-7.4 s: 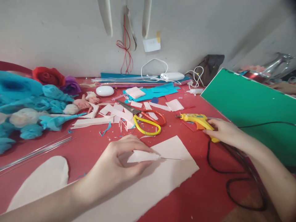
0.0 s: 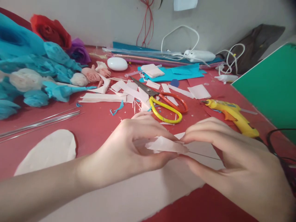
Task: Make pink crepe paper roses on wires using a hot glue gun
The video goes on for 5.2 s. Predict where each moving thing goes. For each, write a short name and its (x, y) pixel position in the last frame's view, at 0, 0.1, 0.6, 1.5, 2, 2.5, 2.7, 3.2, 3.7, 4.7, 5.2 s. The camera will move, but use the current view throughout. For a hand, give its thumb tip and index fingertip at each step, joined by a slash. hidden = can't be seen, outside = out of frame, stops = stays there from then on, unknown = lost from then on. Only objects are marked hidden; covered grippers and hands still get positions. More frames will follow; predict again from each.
pink crepe paper rose on wire: (166, 146) (165, 146) (166, 149) (167, 151) (167, 150) (165, 150) (165, 150) (165, 146) (164, 146) (164, 138) (164, 142)
left hand: (174, 155)/(186, 150) (173, 155)/(186, 150) (175, 159)/(187, 155) (176, 164)/(185, 157) (178, 162)/(187, 157) (175, 158)/(181, 153) (175, 158)/(180, 154) (175, 156)/(179, 145) (174, 155)/(177, 149) (175, 143)/(174, 142) (172, 149)/(178, 146)
right hand: (183, 149)/(184, 144) (183, 150)/(185, 146) (182, 152)/(184, 150) (187, 163)/(189, 153) (190, 159)/(190, 154) (187, 166)/(185, 154) (185, 163)/(189, 145) (191, 159)/(184, 145) (197, 163)/(186, 156) (201, 140)/(204, 143) (192, 147)/(193, 153)

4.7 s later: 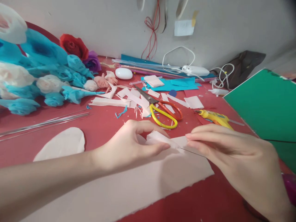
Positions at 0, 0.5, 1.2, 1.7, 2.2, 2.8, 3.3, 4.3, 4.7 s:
pink crepe paper rose on wire: (161, 139) (161, 142) (162, 141) (161, 140) (161, 141) (161, 144) (172, 169) (169, 164) (169, 163)
left hand: (169, 144)/(169, 143) (167, 148)/(172, 146) (170, 147)/(174, 145) (170, 148)/(175, 146) (170, 147)/(175, 146) (166, 150)/(171, 147) (172, 172)/(185, 171) (170, 168)/(181, 166) (169, 166)/(180, 165)
right hand: (190, 142)/(191, 144) (183, 148)/(183, 152) (195, 137)/(192, 141) (183, 148)/(182, 150) (198, 135)/(196, 141) (189, 131)/(183, 129) (181, 133)/(189, 135) (173, 126)/(174, 122) (175, 123)/(170, 121)

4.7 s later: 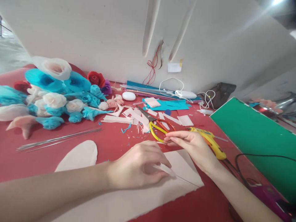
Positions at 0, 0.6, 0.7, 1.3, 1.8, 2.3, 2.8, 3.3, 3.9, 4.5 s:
pink crepe paper rose on wire: (166, 170) (168, 177) (169, 178) (161, 156) (160, 149) (182, 156) (180, 152) (181, 149) (188, 135) (156, 146)
left hand: (166, 172)/(174, 172) (168, 178)/(176, 178) (167, 179)/(177, 180) (164, 163)/(170, 156) (165, 156)/(168, 137) (182, 165)/(190, 150) (182, 164)/(185, 153) (178, 155)/(182, 149) (144, 140)/(145, 143) (137, 152)/(138, 155)
right hand: (170, 138)/(166, 137) (167, 142)/(165, 140) (167, 142)/(164, 140) (169, 141)/(167, 138) (169, 158)/(165, 161) (178, 159)/(176, 149) (181, 157)/(175, 160) (172, 162)/(171, 155) (177, 150)/(173, 150) (158, 158)/(151, 164)

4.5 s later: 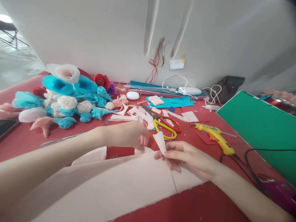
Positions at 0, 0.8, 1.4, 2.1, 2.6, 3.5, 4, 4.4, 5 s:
pink crepe paper rose on wire: (160, 142) (174, 133) (167, 140) (183, 153) (190, 144) (169, 143) (155, 188) (157, 196) (158, 194)
pink crepe paper petal: hidden hidden (152, 146) (173, 130) (173, 128) (167, 160) (179, 177) (182, 179) (184, 181)
pink crepe paper petal: hidden hidden hidden hidden hidden (150, 140) (145, 145) (146, 147) (145, 152)
left hand: (143, 148)/(144, 150) (147, 148)/(149, 148) (155, 134)/(156, 138) (176, 137)/(178, 141) (175, 138)/(172, 146) (151, 140)/(146, 145) (144, 144)/(142, 145) (149, 144)/(143, 147) (145, 151)/(146, 150)
right hand: (163, 153)/(157, 158) (171, 149)/(170, 151) (171, 154)/(170, 150) (180, 154)/(179, 151) (180, 156)/(180, 157) (176, 154)/(174, 157) (168, 186)/(169, 186) (170, 189)/(172, 190) (173, 184)/(177, 193)

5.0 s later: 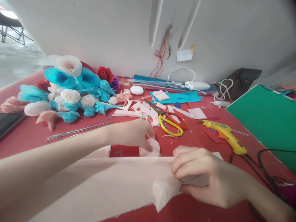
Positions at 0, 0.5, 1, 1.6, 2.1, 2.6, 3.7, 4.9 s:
pink crepe paper rose on wire: (164, 193) (188, 126) (201, 132) (195, 136) (197, 133) (199, 135) (183, 153) (181, 152)
pink crepe paper petal: (192, 181) (174, 133) (182, 117) (194, 123) (192, 123) (192, 125) (184, 164) (185, 148)
left hand: (150, 148)/(150, 147) (162, 137)/(185, 137) (181, 118)/(187, 137) (191, 133)/(216, 140) (201, 147)/(207, 146) (201, 146)/(210, 146) (178, 161)/(202, 139) (186, 160)/(194, 153)
right hand: (181, 183)/(185, 193) (185, 141)/(185, 141) (189, 142)/(188, 139) (186, 150)/(184, 156) (186, 150)/(185, 154) (185, 151)/(182, 150) (198, 165)/(194, 177) (193, 157)/(202, 176)

